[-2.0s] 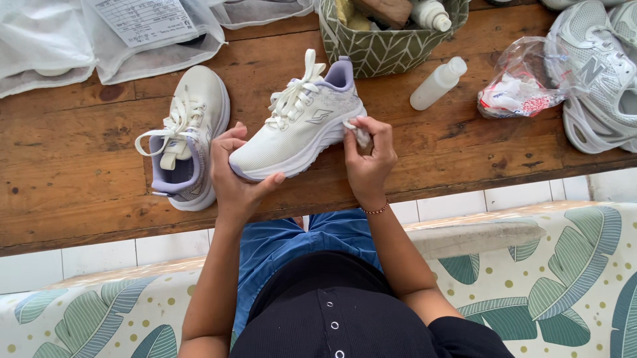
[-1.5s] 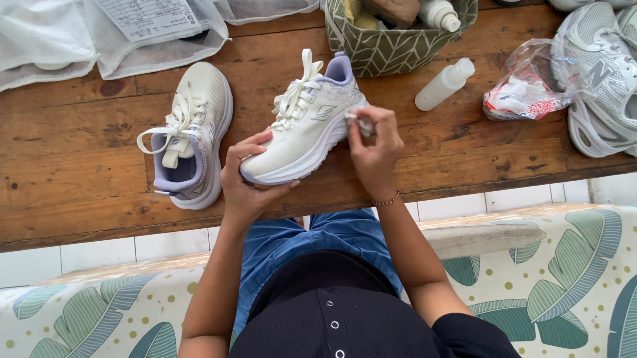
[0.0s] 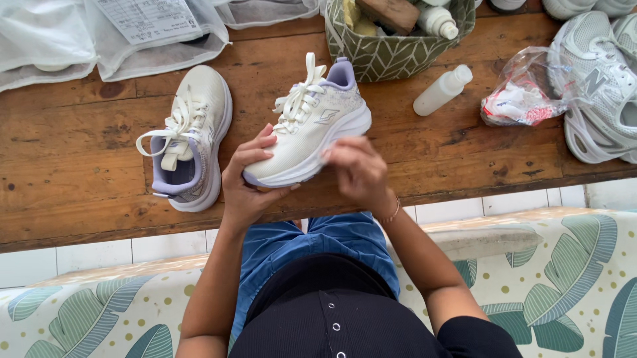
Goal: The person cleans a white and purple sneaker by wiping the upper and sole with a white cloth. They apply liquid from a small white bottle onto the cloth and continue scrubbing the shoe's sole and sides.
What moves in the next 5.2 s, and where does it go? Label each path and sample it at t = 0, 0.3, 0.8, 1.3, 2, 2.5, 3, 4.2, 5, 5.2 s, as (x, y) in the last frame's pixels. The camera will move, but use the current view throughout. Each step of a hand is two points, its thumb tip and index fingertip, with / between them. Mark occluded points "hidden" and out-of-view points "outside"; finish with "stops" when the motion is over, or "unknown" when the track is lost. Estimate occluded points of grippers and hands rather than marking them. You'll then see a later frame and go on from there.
white and purple sneaker: (311, 126) (311, 126) (319, 123) (321, 124) (323, 122) (319, 125) (317, 124) (312, 124) stops
small white cloth: hidden hidden (303, 177) (288, 185) (301, 186) (324, 171) (317, 176) (350, 146) (345, 150) (334, 163)
left hand: (303, 185)/(273, 158) (306, 185)/(276, 160) (318, 183)/(291, 162) (319, 180)/(297, 163) (322, 181)/(298, 162) (315, 184)/(286, 163) (312, 183)/(282, 163) (300, 182)/(266, 162) stops
right hand: (329, 156)/(323, 160) (332, 159)/(318, 166) (316, 191)/(298, 190) (312, 207)/(285, 198) (317, 213)/(297, 201) (331, 172)/(318, 178) (325, 181)/(310, 188) (345, 143)/(345, 140) (338, 147)/(345, 144) (323, 160)/(335, 156)

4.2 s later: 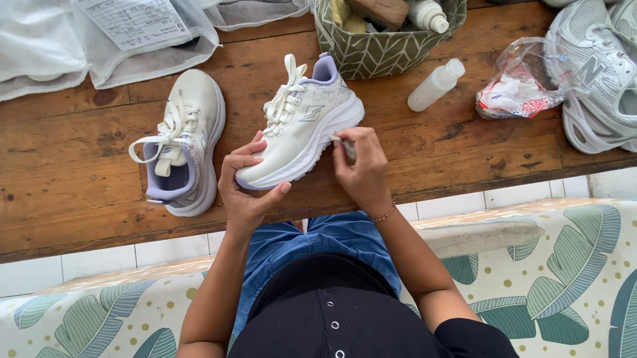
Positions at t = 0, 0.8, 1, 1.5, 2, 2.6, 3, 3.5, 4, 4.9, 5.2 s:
small white cloth: (343, 145) (338, 149) (327, 163) (364, 134) (360, 132) (351, 133) (340, 139) (357, 130) (361, 134) (348, 140) (354, 139)
left hand: (292, 183)/(258, 165) (289, 180)/(256, 164) (289, 180)/(256, 163) (302, 189)/(268, 168) (303, 186)/(270, 169) (303, 190)/(271, 171) (300, 190)/(270, 171) (299, 192)/(268, 172) (297, 192)/(267, 172) (289, 185)/(257, 167) (286, 181)/(255, 165)
right hand: (338, 143)/(337, 139) (331, 147)/(337, 144) (316, 160)/(327, 156) (361, 126)/(359, 123) (351, 127)/(352, 122) (341, 128)/(346, 124) (329, 133)/(331, 132) (345, 123)/(352, 120) (351, 126)/(352, 123) (338, 137)/(342, 136) (347, 133)/(349, 132)

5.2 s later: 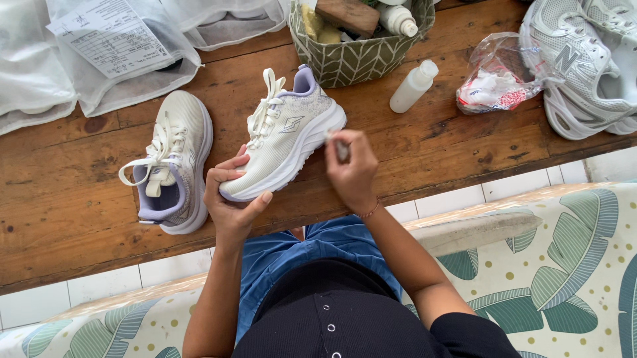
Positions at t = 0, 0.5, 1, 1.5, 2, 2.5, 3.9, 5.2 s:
white and purple sneaker: (284, 135) (282, 135) (281, 135) (292, 151) (287, 128) (280, 136) stops
small white cloth: (337, 145) (331, 146) (339, 151) (358, 113) (347, 65) (329, 72) (316, 120) (307, 133)
left hand: (272, 192)/(241, 179) (271, 191)/(239, 178) (264, 191)/(229, 160) (278, 223)/(247, 197) (292, 204)/(255, 172) (281, 120)/(256, 145) (273, 127)/(268, 145) (278, 127)/(270, 145)
right hand: (331, 140)/(332, 139) (324, 143)/(327, 145) (342, 147)/(350, 138) (360, 114)/(372, 108) (354, 68)/(362, 56) (337, 77)/(339, 70) (315, 123)/(323, 131) (305, 136)/(309, 144)

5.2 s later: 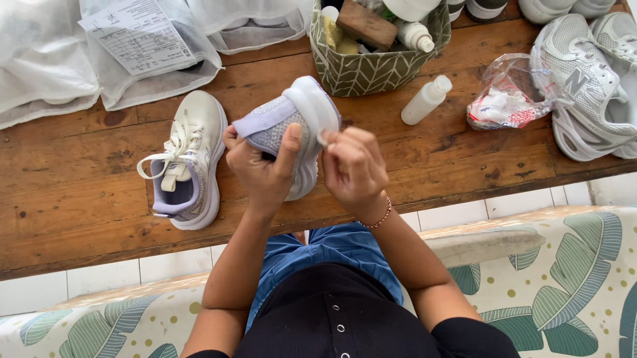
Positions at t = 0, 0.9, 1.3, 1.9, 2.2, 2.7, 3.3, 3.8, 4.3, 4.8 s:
white and purple sneaker: (297, 134) (298, 132) (297, 135) (292, 133) (299, 136) (303, 155) (304, 155) (303, 156) (302, 154) (311, 153)
small white cloth: (324, 137) (320, 134) (313, 104) (316, 149) (375, 151) (360, 156) (342, 169) (342, 169) (329, 169) (338, 164)
left hand: (296, 130)/(286, 147) (311, 133)/(296, 149) (316, 132)/(300, 146) (288, 126)/(279, 142) (304, 128)/(279, 140) (312, 139)/(291, 149) (315, 139)/(298, 149) (314, 141)/(297, 149) (315, 136)/(298, 145) (323, 135)/(304, 146)
right hand: (322, 140)/(326, 148) (319, 137)/(321, 148) (319, 103)/(322, 115) (310, 152)/(316, 165) (382, 141)/(400, 146) (358, 158)/(367, 165) (347, 176)/(360, 175) (340, 168)/(341, 150) (329, 180)/(331, 172) (343, 167)/(338, 168)

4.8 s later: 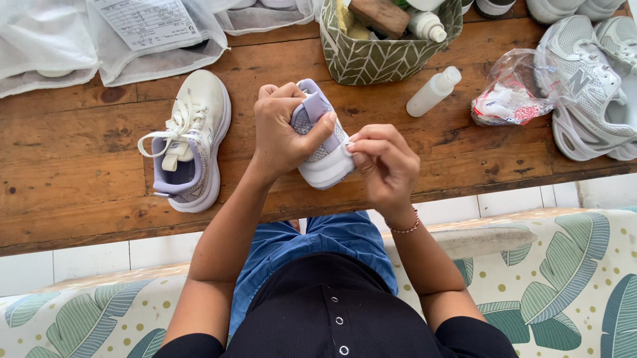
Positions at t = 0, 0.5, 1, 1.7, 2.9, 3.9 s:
white and purple sneaker: (320, 136) (315, 135) (303, 141) (321, 118) (319, 114) (279, 128)
small white cloth: (349, 147) (342, 149) (336, 151) hidden hidden (315, 143)
left hand: (333, 118)/(313, 130) (331, 119)/(309, 131) (311, 127)/(287, 140) (340, 99)/(316, 112) (336, 90)/(309, 105) (289, 108)/(273, 116)
right hand: (354, 150)/(349, 151) (334, 166)/(331, 166) (344, 154)/(334, 154) (311, 177)/(307, 173) (327, 173)/(320, 167) (322, 164)/(312, 150)

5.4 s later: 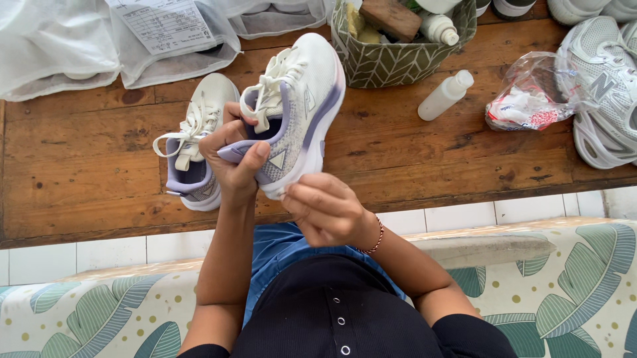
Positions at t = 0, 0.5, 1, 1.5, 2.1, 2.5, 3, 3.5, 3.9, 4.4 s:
white and purple sneaker: (297, 114) (293, 117) (295, 123) (293, 138) (286, 135) (292, 138) (288, 142) (283, 143) (283, 143) (284, 149)
small white cloth: (284, 193) (281, 197) (269, 203) (329, 137) (293, 206) (313, 162) (312, 165) (332, 147) (334, 145) (350, 127)
left hand: (268, 143)/(241, 158) (268, 143)/(242, 162) (257, 148)/(234, 161) (243, 166)/(222, 168) (239, 162)/(217, 169) (245, 164)/(224, 170) (232, 169)/(214, 173) (226, 173)/(210, 175) (230, 174)/(210, 176) (230, 182)/(206, 183)
right hand: (288, 202)/(284, 206) (294, 207)/(286, 210) (282, 212)/(275, 213) (333, 157)/(326, 145) (300, 214)/(288, 214) (318, 164)/(312, 160) (315, 171)/(309, 168) (329, 158)/(324, 155) (340, 152)/(337, 145) (355, 135)/(350, 127)

